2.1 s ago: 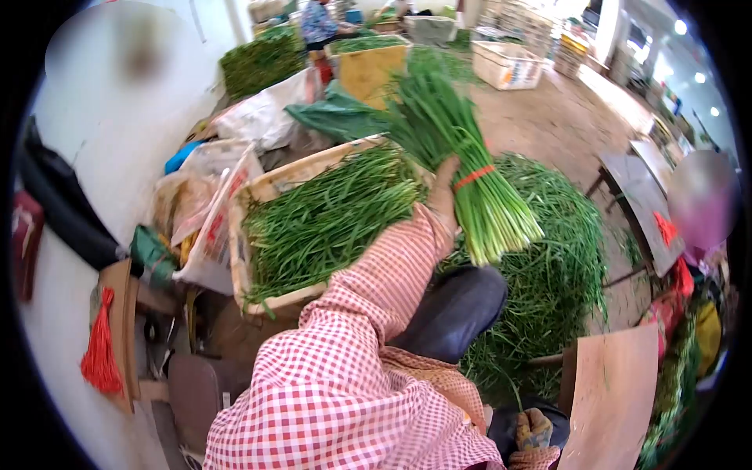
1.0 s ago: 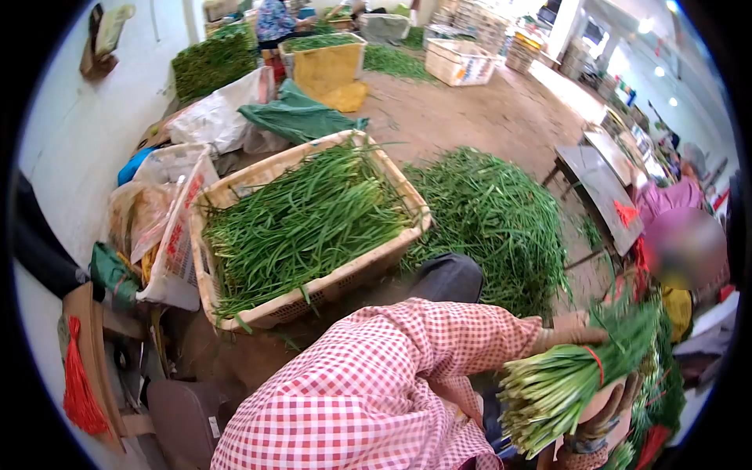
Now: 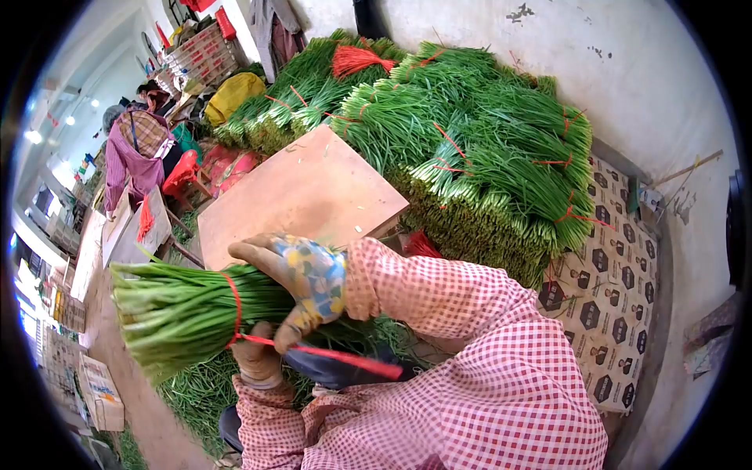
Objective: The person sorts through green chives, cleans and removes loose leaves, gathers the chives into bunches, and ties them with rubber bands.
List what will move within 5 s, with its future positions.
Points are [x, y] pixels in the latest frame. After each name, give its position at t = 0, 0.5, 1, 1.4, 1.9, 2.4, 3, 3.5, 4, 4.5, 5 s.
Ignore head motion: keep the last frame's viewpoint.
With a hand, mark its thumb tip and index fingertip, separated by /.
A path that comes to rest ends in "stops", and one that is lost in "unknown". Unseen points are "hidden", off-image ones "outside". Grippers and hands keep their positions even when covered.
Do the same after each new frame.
chive bundle tied with red string: [211, 311] [394, 231] [490, 272] [542, 48] hidden hidden hidden hidden hidden hidden hidden
red tying string: hidden hidden hidden hidden hidden hidden hidden hidden [320, 238] [309, 251] [298, 264]
left hand: [261, 319]/[261, 291] [382, 250]/[348, 194] [408, 296]/[404, 248] [268, 265]/[255, 245] [363, 252]/[365, 210] [362, 245]/[366, 208] [363, 243]/[367, 208] [380, 251]/[371, 221] [210, 321]/[202, 321] outside outside
right hand: [284, 347]/[236, 245] [432, 219]/[394, 218] [517, 278]/[497, 260] [548, 87]/[545, 96] [453, 365]/[458, 368] [465, 324]/[466, 324] [462, 331]/[461, 341] [488, 357]/[489, 357] [302, 188]/[293, 188] [256, 253]/[243, 236] [249, 249]/[233, 235]

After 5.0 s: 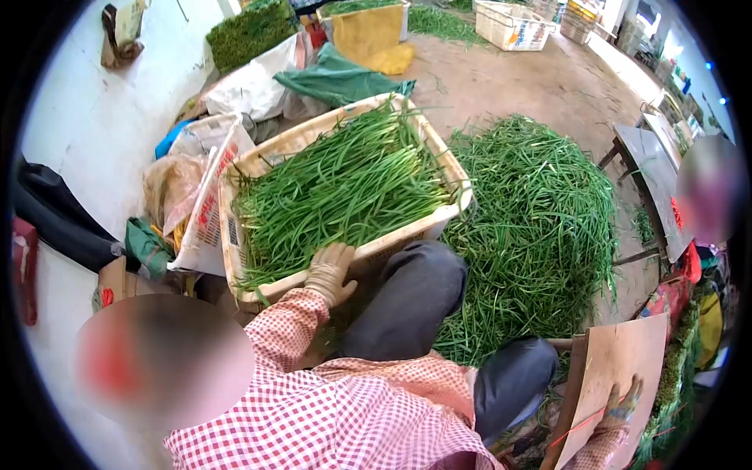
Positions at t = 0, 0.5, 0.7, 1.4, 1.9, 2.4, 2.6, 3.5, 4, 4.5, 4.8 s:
red tying string: [578, 424] [610, 399] stops
untied bunch of chives: hidden hidden hidden hidden [359, 140] [363, 139] [363, 144] [370, 168] [352, 155] [376, 162] [390, 163]
left hand: [355, 285]/[351, 247] [366, 232]/[365, 217] [374, 167]/[367, 138] [360, 173]/[343, 137] [354, 160]/[343, 126] [358, 160]/[344, 137] [357, 170]/[348, 137] [351, 187]/[343, 159] [350, 172]/[344, 158] [362, 159]/[363, 128] [393, 176]/[389, 132]
right hand: [620, 385]/[637, 374] [474, 250]/[477, 244] [466, 241]/[465, 237] [475, 270]/[476, 267] [477, 300]/[477, 299] [465, 301]/[465, 297] [463, 306]/[465, 303] [464, 291]/[464, 285] [420, 142]/[411, 142] [426, 150]/[406, 151] [425, 150]/[404, 144]

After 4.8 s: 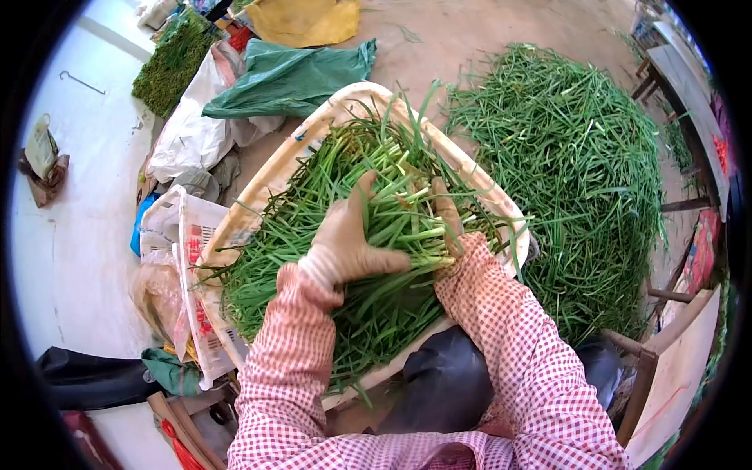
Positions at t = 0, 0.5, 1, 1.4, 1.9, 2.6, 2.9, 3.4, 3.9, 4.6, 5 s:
untied bunch of chives: [394, 229] [336, 244] [324, 244] [329, 278] [394, 309] [708, 330] hidden [599, 418] [645, 327] hidden hidden
left hand: [407, 268]/[371, 177] [340, 265]/[339, 209] [340, 279]/[298, 202] [420, 270]/[388, 223] [390, 248]/[396, 203] [494, 269]/[490, 235] [639, 392]/[645, 397] [544, 377]/[601, 341] [638, 360]/[652, 314] unknown
right hand: [439, 177]/[402, 174] [397, 196]/[359, 189] [364, 265]/[384, 173] [373, 280]/[386, 211] [436, 302]/[445, 274] unknown

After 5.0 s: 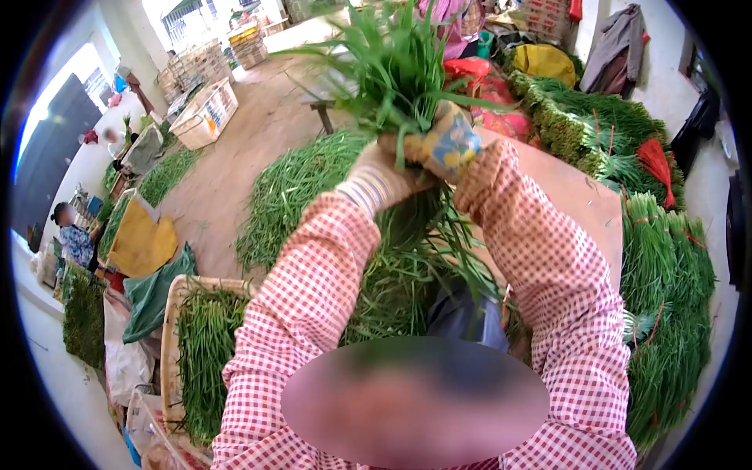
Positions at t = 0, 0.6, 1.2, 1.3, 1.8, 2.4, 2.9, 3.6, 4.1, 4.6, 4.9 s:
untied bunch of chives: [405, 123] [302, 302] [306, 307] [308, 334] [345, 356] [323, 357] [327, 356] [339, 354] [349, 356] [362, 358] [364, 357]
handful of loose chive leaves: hidden hidden hidden hidden [337, 263] [373, 219] [367, 344] [322, 282] [354, 251] [305, 289] [321, 253]
left hand: [418, 137]/[426, 134] [275, 263]/[323, 267] [316, 381]/[319, 338] [316, 408]/[323, 365] [348, 425]/[359, 400] [345, 407]/[351, 385] [352, 405]/[354, 375] [354, 392]/[361, 364] [349, 398]/[362, 378] [343, 407]/[361, 389] [350, 407]/[362, 388]
right hand: [388, 141]/[397, 110] [286, 305]/[274, 284] [379, 295]/[322, 290] [390, 286]/[326, 285] [345, 287]/[333, 278] [364, 200]/[370, 205] [334, 343]/[347, 319] [326, 307]/[314, 288] [342, 260]/[341, 260] [314, 306]/[304, 320] [319, 275]/[319, 277]

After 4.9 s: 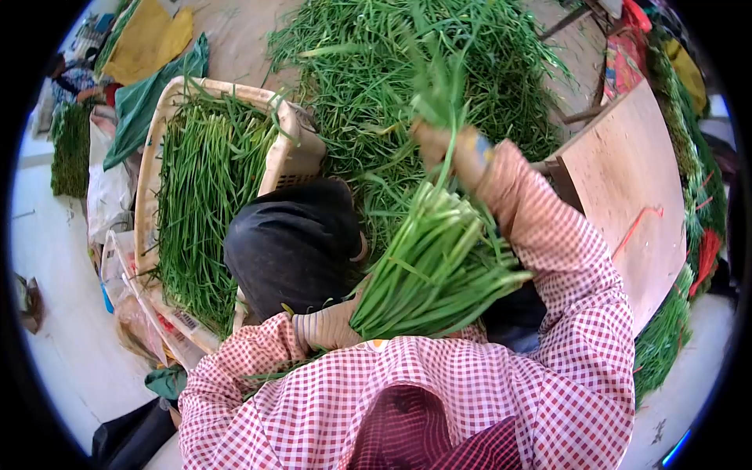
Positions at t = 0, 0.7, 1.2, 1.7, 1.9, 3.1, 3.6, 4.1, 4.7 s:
untied bunch of chives: [425, 270] [401, 279] [385, 274] [333, 271] [331, 259] [352, 266] [354, 257] [358, 257] [366, 256]
handful of loose chive leaves: [439, 100] [459, 124] [427, 197] [549, 160] [520, 201] [492, 127] [426, 153] [421, 206] [408, 179]
left hand: [385, 338]/[407, 312] [393, 365]/[405, 323] [390, 359]/[393, 320] [335, 362]/[345, 316] [318, 354]/[332, 311] [339, 358]/[359, 324] [349, 349]/[362, 322] [371, 336]/[373, 313] [378, 331]/[382, 305]
right hand: [422, 134]/[415, 133] [475, 156]/[461, 123] [430, 250]/[428, 213] [545, 126]/[535, 126] [519, 188]/[505, 183] [485, 157]/[479, 143] [436, 176]/[436, 163] [426, 244]/[432, 208] [418, 227]/[420, 183]

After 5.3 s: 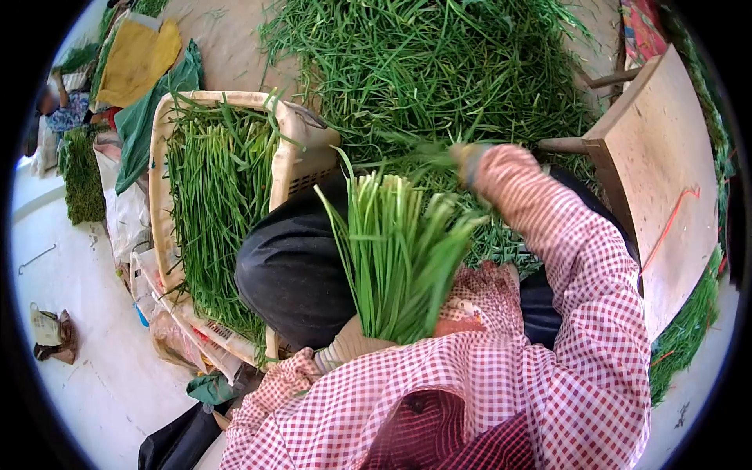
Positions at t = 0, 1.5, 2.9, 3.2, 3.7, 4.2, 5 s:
untied bunch of chives: [394, 261] [434, 261] [432, 286] [496, 333] [470, 297] [439, 288] [429, 274]
left hand: [408, 328]/[417, 304] [435, 331]/[446, 297] [404, 380]/[389, 351] [402, 381]/[411, 332] [429, 381]/[429, 313] [425, 370]/[403, 308] [422, 346]/[394, 293]
right hand: [464, 163]/[464, 159] [396, 177]/[394, 119] [510, 155]/[432, 157] [583, 200]/[530, 208] [561, 221]/[516, 213] [561, 150]/[560, 130] [537, 236]/[526, 224]

